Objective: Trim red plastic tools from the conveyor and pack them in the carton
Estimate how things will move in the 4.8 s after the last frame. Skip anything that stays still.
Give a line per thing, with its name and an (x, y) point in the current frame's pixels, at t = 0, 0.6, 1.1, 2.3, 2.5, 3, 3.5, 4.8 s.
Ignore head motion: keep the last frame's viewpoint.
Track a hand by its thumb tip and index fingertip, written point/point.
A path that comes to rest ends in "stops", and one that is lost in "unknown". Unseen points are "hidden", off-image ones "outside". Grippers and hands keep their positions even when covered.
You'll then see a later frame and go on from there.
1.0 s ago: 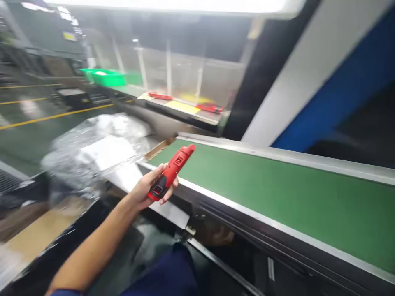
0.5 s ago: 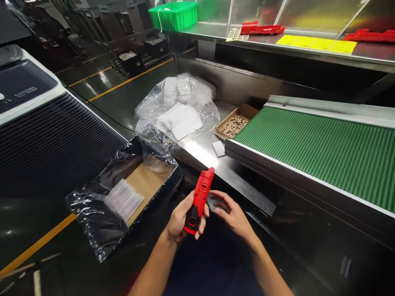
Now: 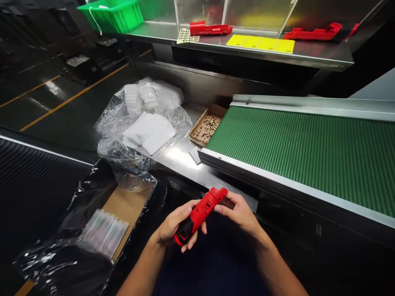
red and black plastic tool housing: (200, 215) (184, 172) (169, 176) (153, 166) (155, 167) (143, 162) (144, 159) (146, 162)
left hand: (191, 206)/(206, 203) (173, 153)/(184, 149) (177, 157)/(195, 165) (161, 153)/(176, 161) (161, 153)/(178, 159) (152, 152)/(164, 162) (152, 147)/(162, 160) (154, 152)/(170, 158)
right hand: (213, 210)/(208, 199) (177, 203)/(181, 188) (180, 171)/(186, 160) (169, 155)/(168, 159) (175, 158)/(173, 160) (161, 147)/(166, 152) (173, 130)/(176, 132) (166, 155)/(165, 156)

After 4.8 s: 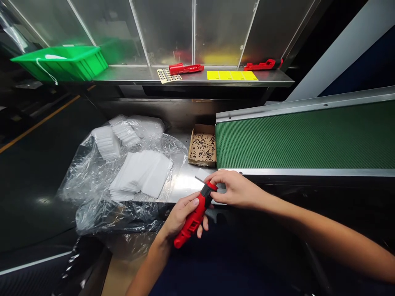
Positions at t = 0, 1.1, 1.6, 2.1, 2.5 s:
red and black plastic tool housing: (195, 216) (199, 216) (199, 214) (201, 215) (200, 210)
left hand: (202, 199)/(213, 197) (206, 199)/(215, 197) (205, 198)/(216, 203) (208, 198)/(220, 203) (208, 195)/(213, 192)

